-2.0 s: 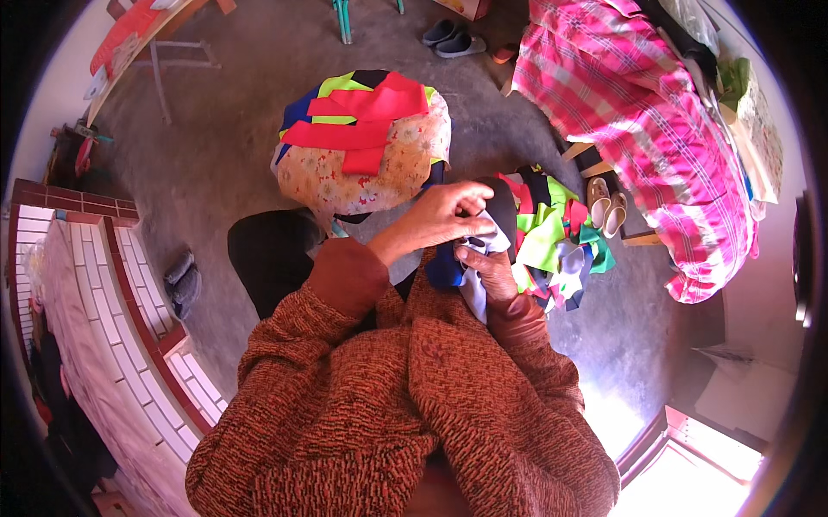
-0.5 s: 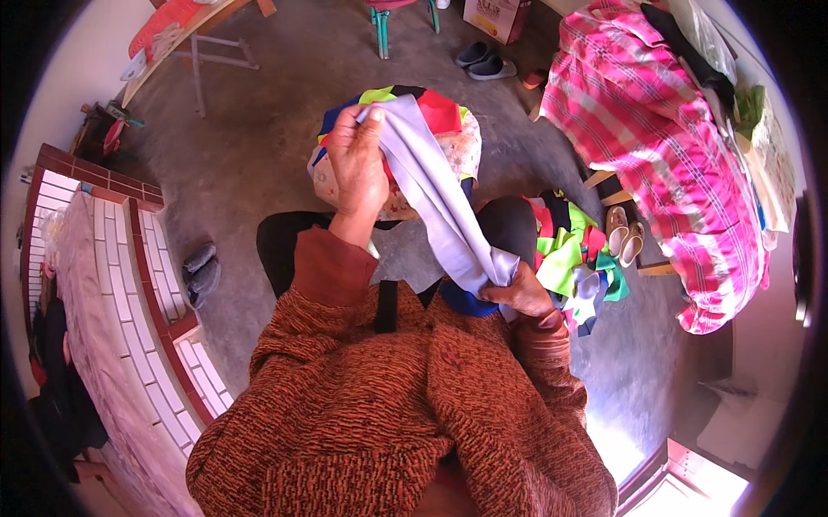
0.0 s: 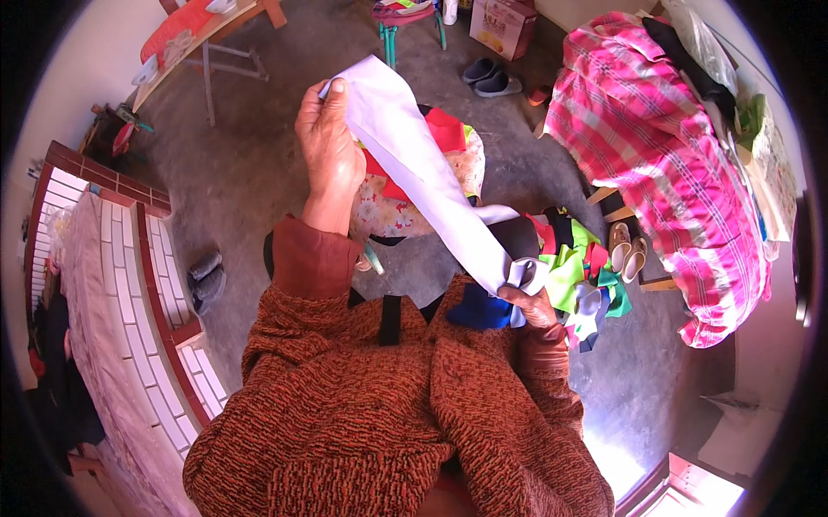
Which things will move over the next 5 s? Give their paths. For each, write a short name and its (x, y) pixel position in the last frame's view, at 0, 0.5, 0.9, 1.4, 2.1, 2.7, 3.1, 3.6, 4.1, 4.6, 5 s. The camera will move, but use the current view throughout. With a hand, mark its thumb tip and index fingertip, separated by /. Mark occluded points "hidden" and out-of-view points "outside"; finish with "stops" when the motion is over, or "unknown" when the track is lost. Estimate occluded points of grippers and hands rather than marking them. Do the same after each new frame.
long pale lavender fabric strip: (408, 155) (439, 82) (365, 95) (367, 165) (378, 161) (364, 159) (353, 164) (355, 166) (359, 168) (366, 156) (372, 154)
blue fabric piece: (479, 309) (480, 304) (485, 303) (487, 299) (501, 293) (515, 272) (521, 215) (516, 240) (518, 189) (537, 178) (546, 167)
left hand: (335, 83)/(341, 80) (375, 3)/(377, 3) (307, 69)/(311, 61) (305, 144)/(299, 140) (406, 196)/(415, 177) (417, 162)/(414, 156) (412, 154)/(409, 147) (427, 150)/(423, 144) (324, 105)/(329, 100) (267, 119)/(276, 111) (412, 186)/(408, 178)
right hand: (498, 292)/(507, 266) (497, 283)/(495, 270) (503, 285)/(501, 266) (506, 277)/(503, 261) (528, 264)/(516, 252) (551, 240)/(539, 232) (556, 185)/(544, 178) (549, 210)/(542, 203) (557, 159)/(542, 143) (562, 163)/(552, 143) (570, 154)/(558, 132)

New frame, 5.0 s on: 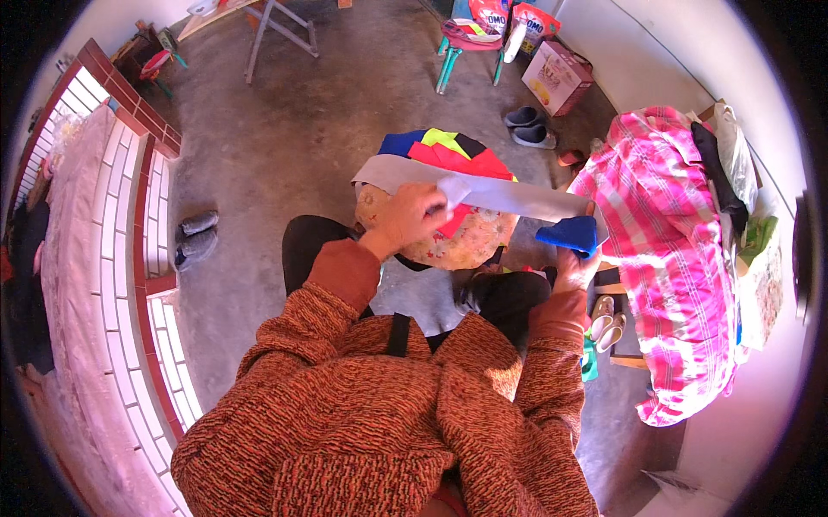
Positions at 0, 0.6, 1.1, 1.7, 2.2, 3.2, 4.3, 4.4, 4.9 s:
long pale lavender fabric strip: (420, 174) (423, 184) (439, 186) (450, 192) stops
blue fabric piece: (569, 235) (447, 270) (444, 305) (448, 318) (495, 271) (484, 275) (483, 253) (477, 241) (507, 152)
left hand: (447, 218)/(444, 208) (432, 241)/(441, 225) (432, 232)/(436, 213) (480, 240)/(491, 213) (482, 239)/(490, 213) (480, 274)/(486, 252) (474, 240)/(471, 234) (474, 226)/(472, 215) (499, 137)/(500, 113)
right hand: (594, 230)/(590, 207) (471, 224)/(456, 220) (448, 274)/(439, 276) (456, 288)/(441, 281) (532, 261)/(521, 248) (513, 264)/(498, 244) (516, 262)/(505, 248) (518, 262)/(507, 251) (493, 261)/(487, 261)

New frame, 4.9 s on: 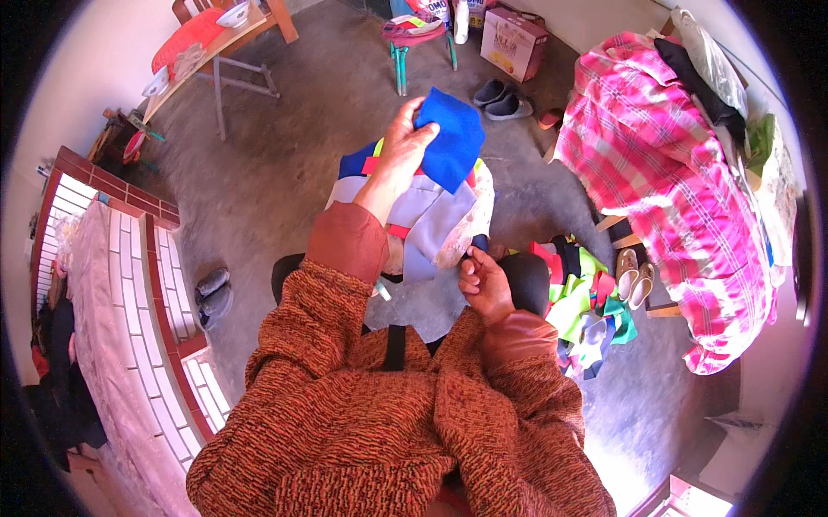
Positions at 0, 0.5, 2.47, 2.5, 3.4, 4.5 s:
blue fabric piece: (452, 137) (412, 159) (428, 150) (428, 150) (428, 150) (415, 159)
long neon green fabric strip: hidden (575, 295) (569, 303) (570, 304) (585, 226) (493, 321)
left hand: (437, 125)/(433, 100) (390, 158)/(382, 134) (422, 193)/(422, 166) (422, 193)/(422, 166) (438, 190)/(434, 157) (411, 194)/(407, 183)
right hand: (478, 251)/(472, 252) (465, 249)/(460, 253) (560, 313)/(555, 319) (560, 313)/(556, 319) (613, 263)/(602, 229) (568, 309)/(524, 256)

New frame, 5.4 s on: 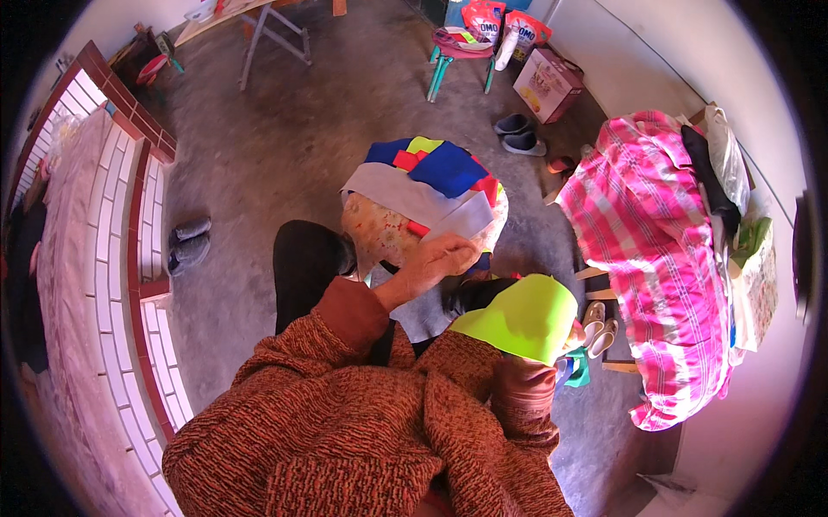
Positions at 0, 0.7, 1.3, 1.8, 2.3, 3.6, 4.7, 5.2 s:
long neon green fabric strip: (524, 319) (475, 267) (455, 180) (440, 174) stops
wide neon green fabric piece: hidden hidden hidden hidden (532, 350) (530, 352) (533, 280) (485, 271)
left hand: (465, 256)/(471, 253) (423, 260)/(433, 255) (407, 153)/(408, 135) (413, 187)/(418, 166) (471, 225)/(477, 193) (467, 223)/(478, 194) (493, 306)/(510, 324) (492, 260)/(497, 249)
right hand: (562, 327)/(539, 286) (578, 274)/(562, 258) (503, 216)/(504, 216) (564, 282)/(570, 272) (538, 377)/(536, 374) (523, 365)/(521, 368) (534, 306)/(543, 287) (495, 324)/(499, 313)

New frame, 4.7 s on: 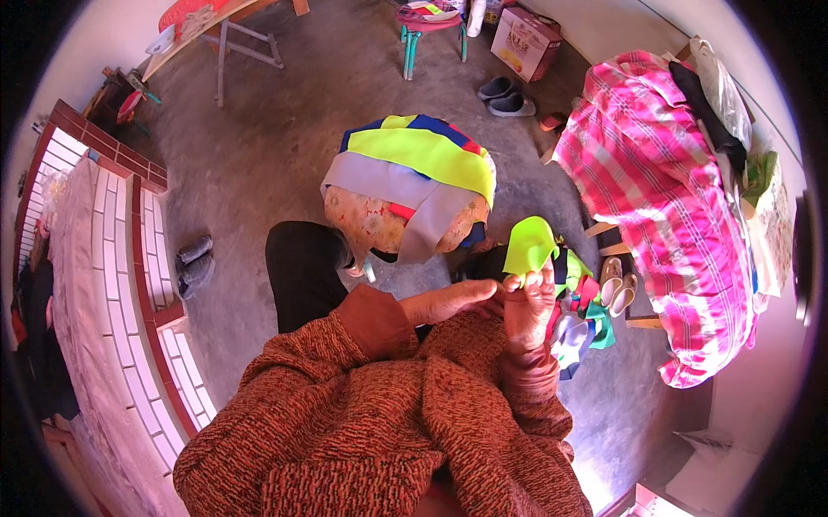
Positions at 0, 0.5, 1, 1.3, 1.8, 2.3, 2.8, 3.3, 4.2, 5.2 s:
wide neon green fabric piece: (529, 246) (477, 243) (459, 174) (461, 175) (459, 171) (459, 183) stops
neon green fabric piece: (542, 291) (542, 291) (542, 291) (542, 291) (542, 291) (542, 291) (542, 291) (542, 294) (491, 271) (427, 140)
left hand: (490, 280)/(514, 295) (481, 230)/(486, 218) (441, 175)/(446, 151) (443, 181)/(445, 151) (434, 166)/(444, 131) (459, 186)/(461, 159) (460, 191)/(463, 163) (460, 192)/(464, 164) (470, 236)/(484, 237) (417, 137)/(412, 128)
right hand: (534, 274)/(542, 251) (498, 297)/(501, 285) (508, 291)/(507, 281) (510, 292)/(509, 280) (522, 294)/(519, 284) (558, 324)/(559, 320) (538, 316)/(546, 317) (544, 304)/(548, 310) (512, 283)/(506, 256) (528, 280)/(526, 274)

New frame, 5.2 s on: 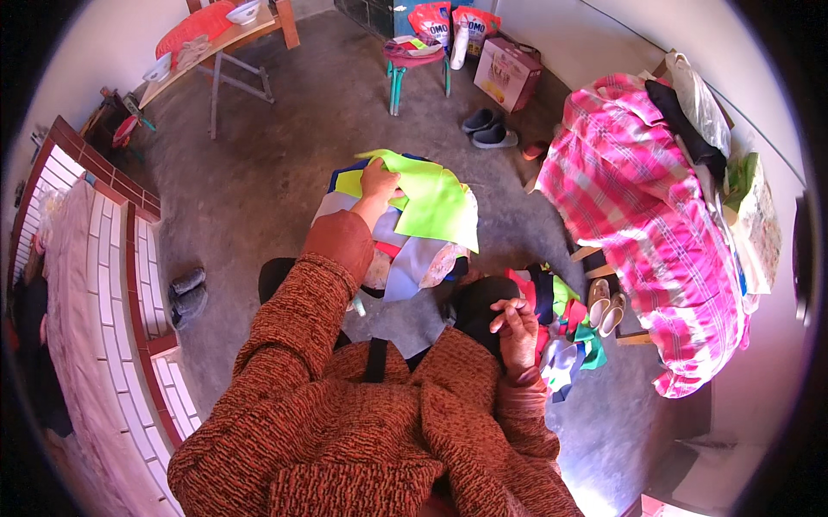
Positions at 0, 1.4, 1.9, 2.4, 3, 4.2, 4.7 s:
small neon green fabric piece: (508, 355) (508, 355) (496, 353) (566, 335) (497, 306) (356, 189) (363, 185)
left hand: (401, 175)/(397, 166) (415, 205)/(420, 181) (415, 206)/(419, 182) (416, 206)/(418, 182) (470, 298)/(485, 309) (338, 184)/(341, 177) (363, 186)/(359, 166)
right hand: (511, 308)/(509, 303) (500, 370)/(501, 369) (483, 366)/(495, 368) (554, 348)/(552, 340) (500, 309)/(500, 303) unknown

